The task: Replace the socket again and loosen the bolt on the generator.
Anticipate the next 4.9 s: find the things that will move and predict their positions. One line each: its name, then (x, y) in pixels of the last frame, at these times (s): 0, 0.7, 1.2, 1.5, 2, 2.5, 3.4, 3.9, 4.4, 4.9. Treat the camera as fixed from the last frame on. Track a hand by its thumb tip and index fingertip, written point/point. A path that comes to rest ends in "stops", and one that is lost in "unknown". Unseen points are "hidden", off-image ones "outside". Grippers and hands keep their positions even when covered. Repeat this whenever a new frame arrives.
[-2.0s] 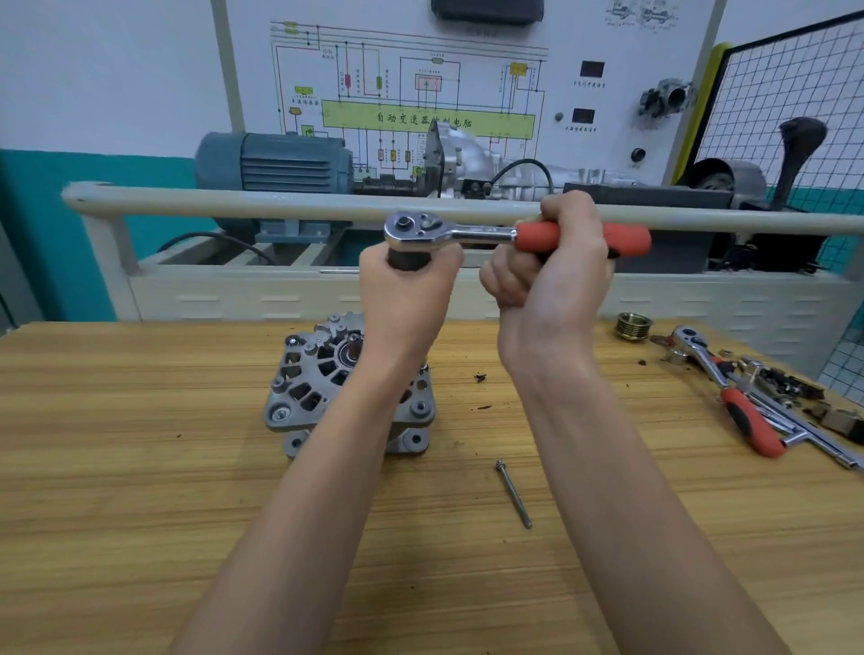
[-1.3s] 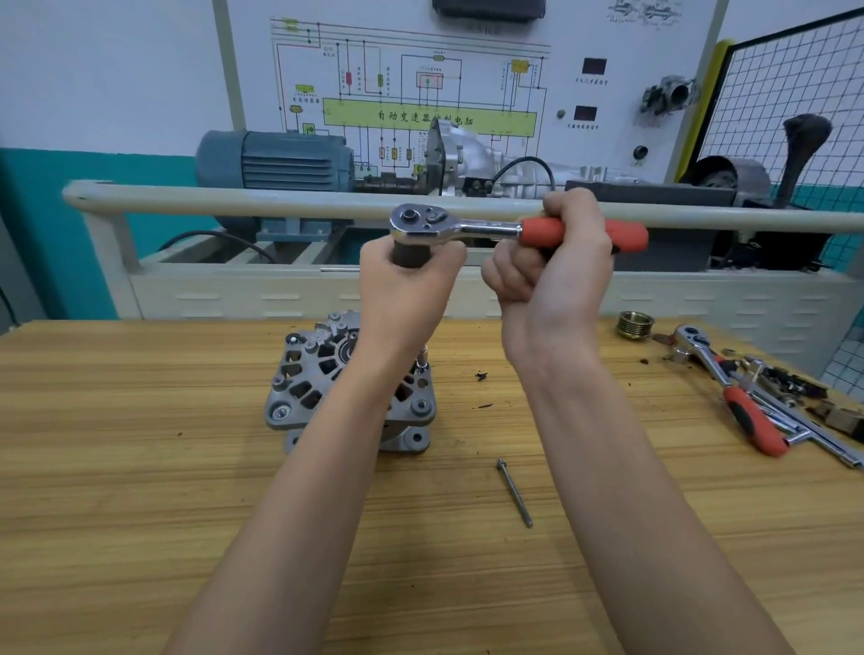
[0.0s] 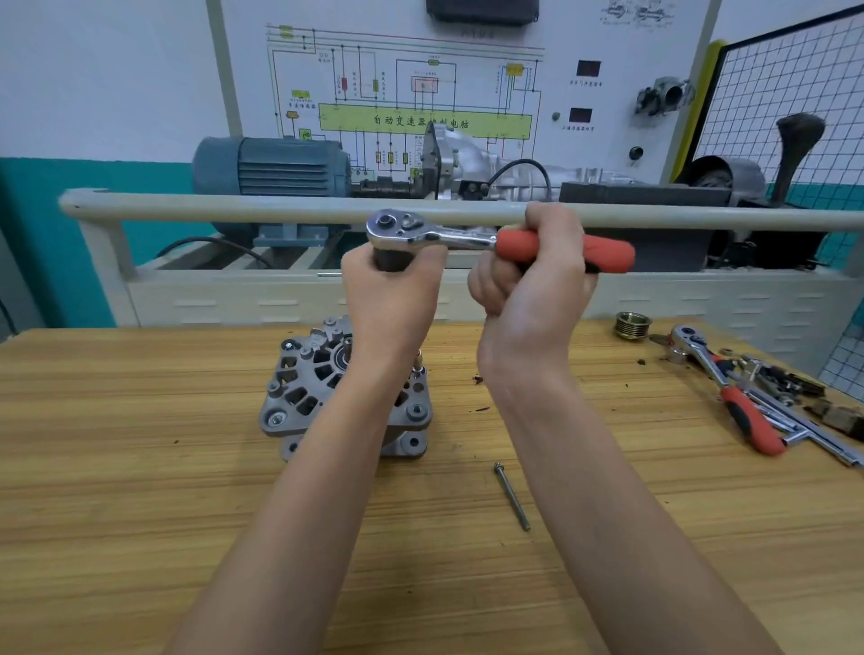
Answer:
red-handled ratchet wrench with socket extension: (486, 240) (476, 240) (500, 239) (516, 231) (518, 240) (521, 233) (491, 239) (511, 234) (509, 234) (499, 231)
left hand: (435, 259)/(414, 279) (428, 258)/(412, 278) (446, 265)/(424, 285) (470, 279)/(443, 305) (455, 266)/(437, 289) (469, 274)/(440, 293) (434, 259)/(419, 282) (465, 269)/(440, 288) (481, 306)/(441, 322) (456, 264)/(437, 285)
right hand: (511, 215)/(536, 254) (499, 212)/(524, 251) (523, 211)/(543, 252) (527, 201)/(564, 247) (538, 209)/(560, 238) (535, 206)/(565, 247) (516, 211)/(537, 250) (526, 205)/(556, 247) (509, 198)/(555, 244) (514, 202)/(548, 248)

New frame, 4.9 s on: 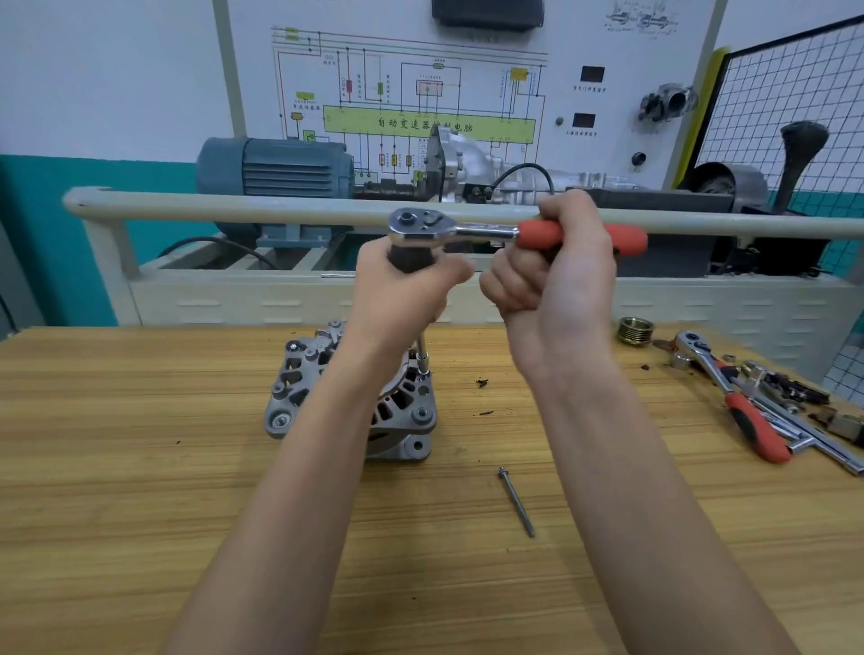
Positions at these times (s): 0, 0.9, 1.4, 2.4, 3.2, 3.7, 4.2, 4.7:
red-handled ratchet wrench with socket extension: (509, 234) (525, 239) (524, 234) (534, 233) (519, 239) (524, 235) (522, 240) (522, 221)
left hand: (464, 267)/(446, 287) (492, 312)/(451, 329) (484, 290)/(451, 309) (467, 261)/(452, 290) (453, 261)/(439, 289) (475, 274)/(447, 301) (491, 317)/(447, 331) (459, 238)/(434, 276)
right hand: (525, 205)/(560, 252) (526, 204)/(576, 252) (534, 205)/(575, 252) (549, 204)/(580, 249) (542, 206)/(567, 253) (538, 197)/(572, 244) (523, 204)/(572, 246) (537, 188)/(571, 238)

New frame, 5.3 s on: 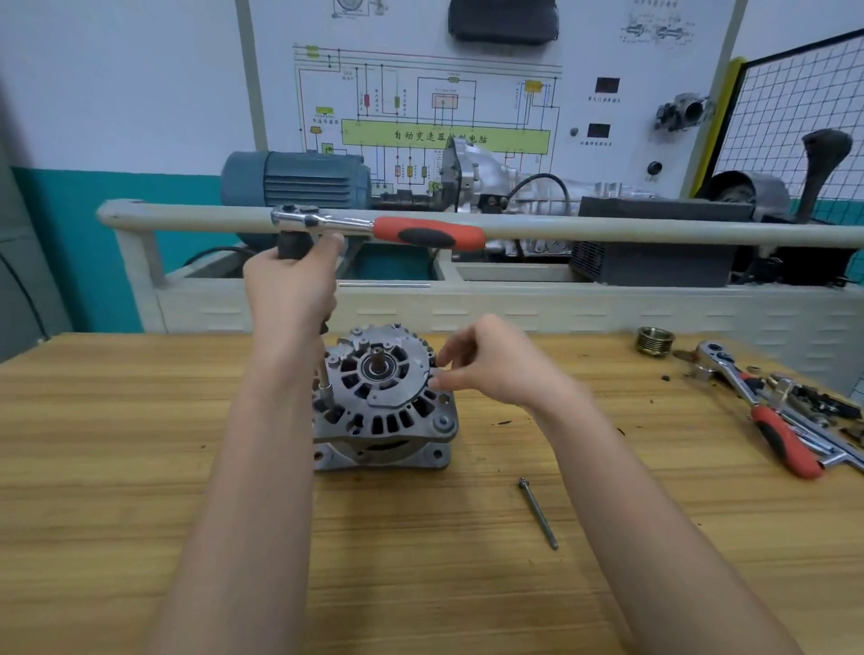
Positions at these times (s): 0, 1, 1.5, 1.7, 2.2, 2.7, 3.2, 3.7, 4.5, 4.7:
red-handled ratchet wrench with socket extension: (367, 227) (376, 238) (393, 244) (399, 240) (415, 247) (411, 249) (406, 298) (375, 265) (304, 225) (269, 217)
long steel bolt: (435, 381) (435, 381) (435, 380) (434, 381) (435, 381) (470, 354) (543, 482) (523, 479) hidden hidden
left hand: (336, 235)/(321, 255) (344, 243)/(324, 261) (358, 243)/(338, 261) (365, 239)/(340, 261) (378, 238)/(350, 262) (371, 240)/(341, 264) (361, 269)/(325, 309) (331, 233)/(300, 279) (265, 214)/(248, 252) (239, 204)/(234, 245)
right hand: (424, 382)/(435, 369) (438, 389)/(437, 373) (450, 366)/(436, 373) (438, 383)/(445, 365) (452, 371)/(435, 371) (481, 326)/(471, 313) (554, 499)/(559, 492) (509, 481)/(519, 462) (373, 332)/(376, 312) (338, 379)/(358, 322)

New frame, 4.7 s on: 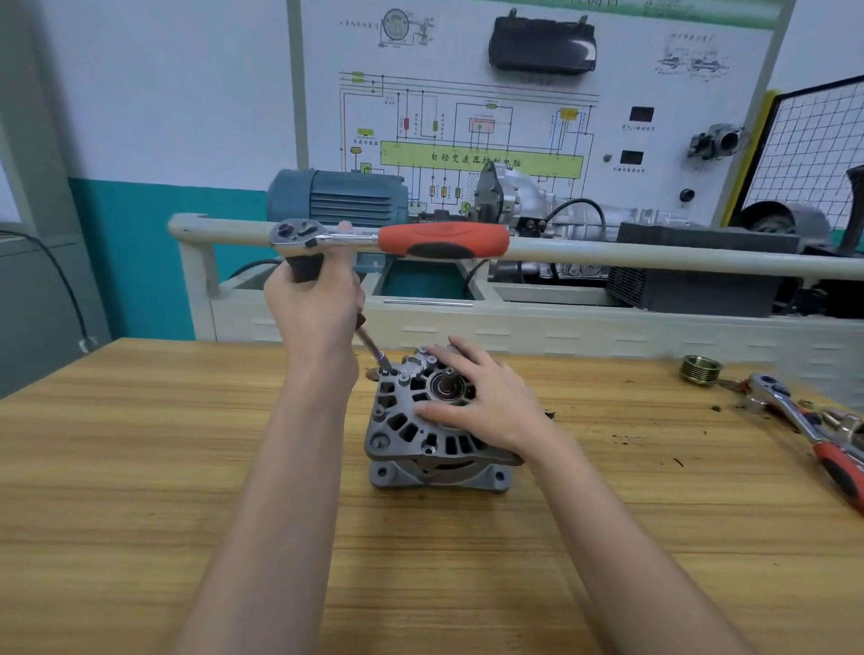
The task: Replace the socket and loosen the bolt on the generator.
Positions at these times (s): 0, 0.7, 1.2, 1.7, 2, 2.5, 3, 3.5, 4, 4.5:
red-handled ratchet wrench with socket extension: (371, 240) (232, 327) (281, 320) (359, 311) (451, 336) (342, 304) (395, 296) (437, 294) (427, 248) (460, 258)
left hand: (343, 227)/(341, 266) (334, 239)/(326, 270) (374, 244)/(362, 287) (464, 256)/(455, 309) (513, 289)/(464, 319) (433, 244)/(425, 279) (428, 273)/(423, 289) (442, 285)/(445, 280) (415, 256)/(405, 261) (422, 265)/(400, 290)
right hand: (412, 397)/(425, 341) (430, 383)/(429, 348) (433, 390)/(433, 357) (438, 395)/(438, 358) (433, 395)/(432, 370) (422, 380)/(430, 341) (426, 388)/(420, 348) (424, 405)/(414, 354) (456, 246)/(459, 217) (493, 238)/(519, 261)

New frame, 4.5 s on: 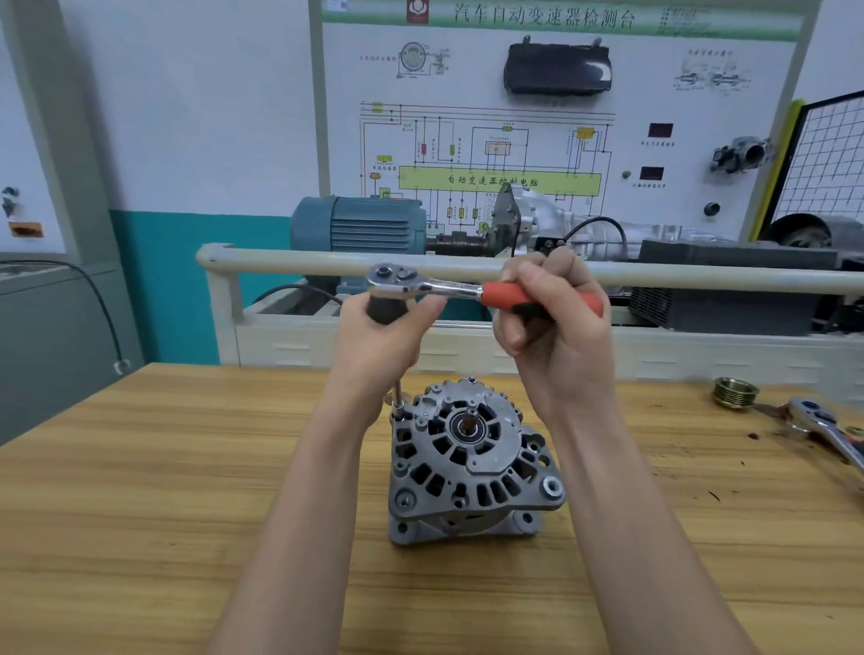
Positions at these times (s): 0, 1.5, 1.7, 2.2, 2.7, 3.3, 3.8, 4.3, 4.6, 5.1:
red-handled ratchet wrench with socket extension: (474, 292) (512, 309) (502, 310) (497, 298) (479, 307) (474, 315) (502, 302) (496, 303) (499, 304) (506, 300)
left hand: (437, 296)/(414, 323) (457, 301)/(440, 330) (477, 370)/(432, 383) (461, 318)/(429, 342) (428, 296)/(410, 317) (423, 303)/(424, 311) (470, 343)/(425, 362) (463, 362)/(427, 374) (440, 305)/(426, 325) (471, 337)/(432, 363)
right hand: (507, 273)/(534, 297) (513, 288)/(545, 332) (498, 279)/(546, 328) (499, 273)/(533, 314) (489, 288)/(511, 331) (487, 295)/(507, 341) (496, 273)/(540, 313) (489, 274)/(531, 316) (498, 282)/(525, 325) (504, 263)/(533, 304)

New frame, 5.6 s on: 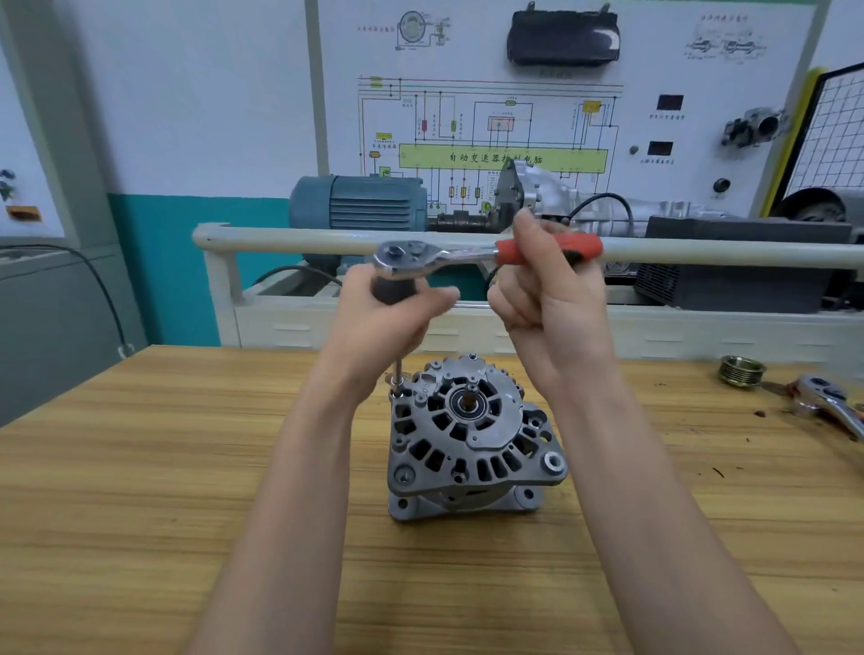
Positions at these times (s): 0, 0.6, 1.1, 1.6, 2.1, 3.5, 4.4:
red-handled ratchet wrench with socket extension: (489, 253) (508, 255) (476, 256) (495, 259) (509, 267) (508, 261) (466, 257)
left hand: (455, 294)/(423, 320) (464, 290)/(436, 316) (421, 263)/(407, 289) (452, 293)/(421, 324) (485, 341)/(440, 353) (490, 325)/(441, 344) (420, 263)/(401, 283)
right hand: (504, 218)/(530, 249) (522, 219)/(565, 259) (484, 256)/(540, 261) (501, 224)/(537, 267) (516, 219)/(533, 266) (517, 211)/(533, 258) (455, 250)/(512, 262)

